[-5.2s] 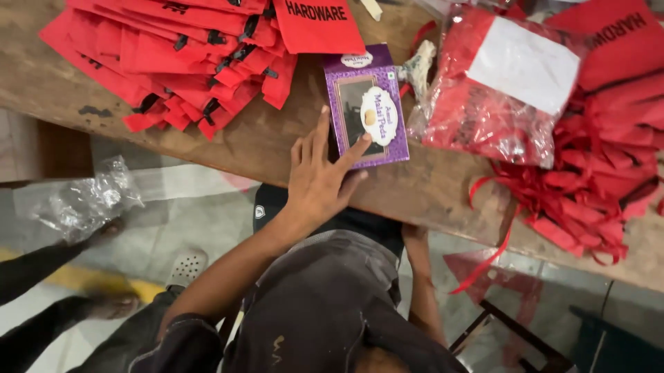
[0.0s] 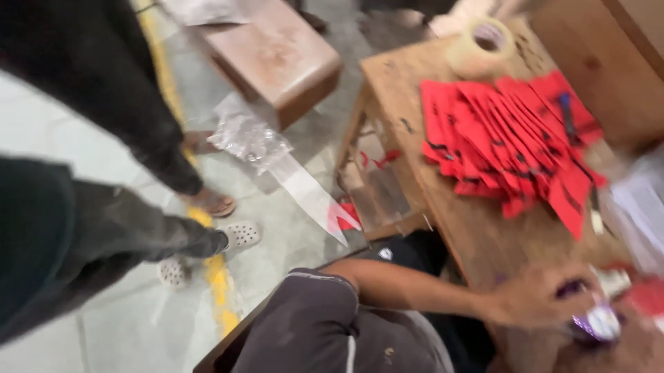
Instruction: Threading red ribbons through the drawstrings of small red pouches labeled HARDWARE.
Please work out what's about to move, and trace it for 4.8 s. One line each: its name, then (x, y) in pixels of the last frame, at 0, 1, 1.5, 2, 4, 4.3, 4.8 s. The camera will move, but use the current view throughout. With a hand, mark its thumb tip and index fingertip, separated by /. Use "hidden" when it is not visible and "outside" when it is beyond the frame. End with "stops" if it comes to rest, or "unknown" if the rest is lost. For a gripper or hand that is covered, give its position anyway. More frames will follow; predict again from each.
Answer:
purple sweets box: (591, 316) (570, 302) (554, 322) hidden hidden hidden hidden
left hand: (593, 303)/(587, 297) (567, 281)/(584, 277) (530, 279)/(543, 267) (535, 288)/(545, 277) (478, 279)/(489, 276) (421, 208)/(423, 205) (369, 188)/(363, 182)

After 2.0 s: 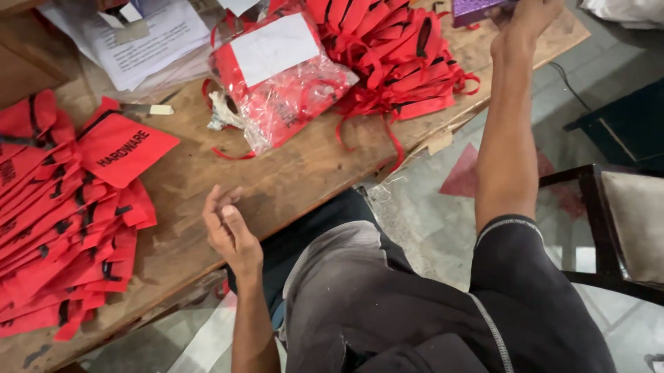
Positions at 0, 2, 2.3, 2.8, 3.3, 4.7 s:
red ribbon: hidden hidden hidden (180, 300) (210, 323) (263, 240)
left hand: (227, 207)/(216, 188) (238, 257)/(231, 250) (194, 293)/(191, 288) (207, 300)/(203, 306) (235, 315)/(254, 316) (288, 247)/(284, 244)

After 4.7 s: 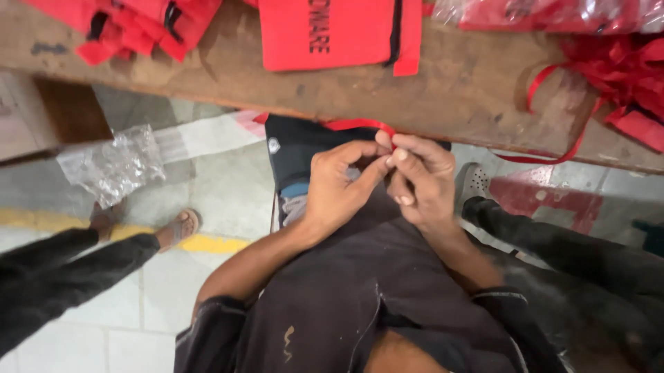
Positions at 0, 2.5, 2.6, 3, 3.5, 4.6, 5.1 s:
red HARDWARE pouch: (337, 31) (337, 31) (337, 31) (337, 31) (301, 78) (279, 4) (281, 10)
red ribbon: (365, 125) hidden (404, 193) (412, 187) (422, 179) (394, 158) (400, 162)
right hand: (404, 156)/(399, 140) (450, 169)/(446, 157) (449, 182)/(448, 169) (430, 200)/(433, 192) (472, 142)/(467, 140) (396, 94)/(391, 81) (406, 101)/(396, 91)

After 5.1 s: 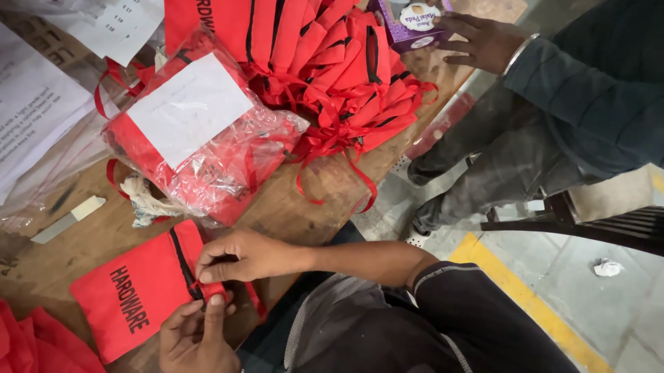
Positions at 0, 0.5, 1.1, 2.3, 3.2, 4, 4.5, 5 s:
red HARDWARE pouch: (140, 290) (140, 288) (103, 314) (94, 314) (100, 320) (106, 317) (79, 305) (113, 289)
red ribbon: (254, 297) (257, 296) (264, 278) (264, 287) (263, 291) (264, 283) (262, 289) hidden
left hand: (215, 297)/(199, 302) (227, 301)/(215, 291) (249, 288)/(233, 274) (229, 278)/(222, 269) (234, 280)/(227, 270) (238, 278)/(221, 273) (222, 281)/(216, 280) (210, 301)/(205, 298)
right hand: (206, 281)/(202, 277) (210, 274)/(206, 273) (232, 250)/(229, 248) (244, 263)/(243, 257) (243, 275)/(215, 245) (246, 273)/(226, 255) (248, 274)/(219, 267) (219, 294)/(213, 286)

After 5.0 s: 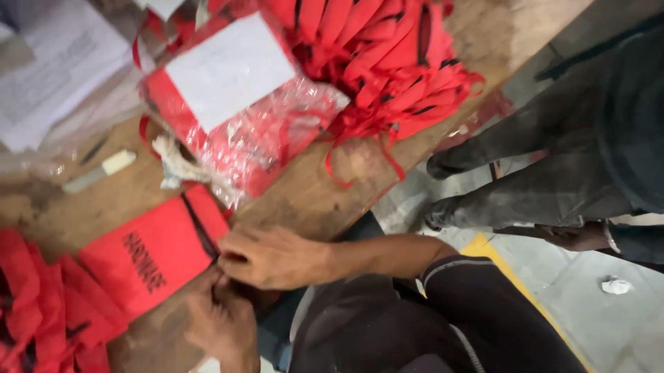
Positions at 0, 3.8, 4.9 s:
red HARDWARE pouch: (156, 254) (183, 271) (158, 272)
left hand: (222, 277)/(218, 273) (208, 344)/(213, 332) (198, 306)/(178, 312)
right hand: (234, 271)/(229, 263) (231, 339)/(209, 339) (224, 292)/(203, 286)

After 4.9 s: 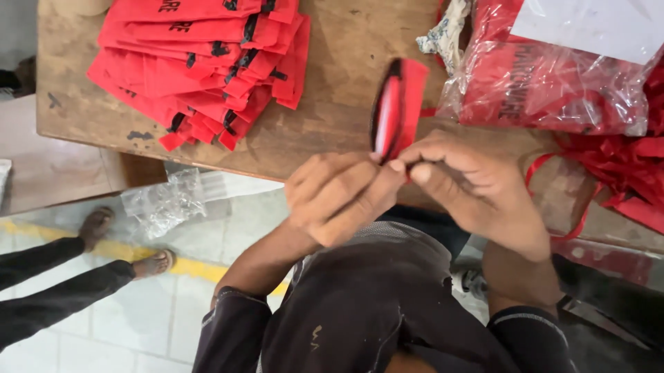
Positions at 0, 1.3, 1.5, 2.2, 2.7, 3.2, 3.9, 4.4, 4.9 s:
red HARDWARE pouch: (397, 109) (361, 94) (382, 81) (342, 118) (344, 85) (338, 85) (355, 90) (359, 100) (348, 93)
red ribbon: (403, 174) (384, 160) (380, 152) (370, 165) (380, 148) (341, 169) (347, 172) (389, 168) (390, 162)
left hand: (389, 169)/(395, 161) (356, 170)/(377, 170) (350, 158)/(372, 148) (351, 157)/(342, 141) (369, 146)/(359, 134) (370, 158)/(362, 151) (377, 167)/(375, 156) (374, 165)/(386, 160) (376, 167)/(385, 157)
right hand: (412, 180)/(403, 158) (422, 117)/(423, 111) (403, 161)/(391, 160) (374, 131)/(373, 122) (386, 147)/(378, 116) (389, 158)/(403, 119) (388, 166)/(409, 148) (389, 167)/(406, 163) (394, 153)/(399, 146)

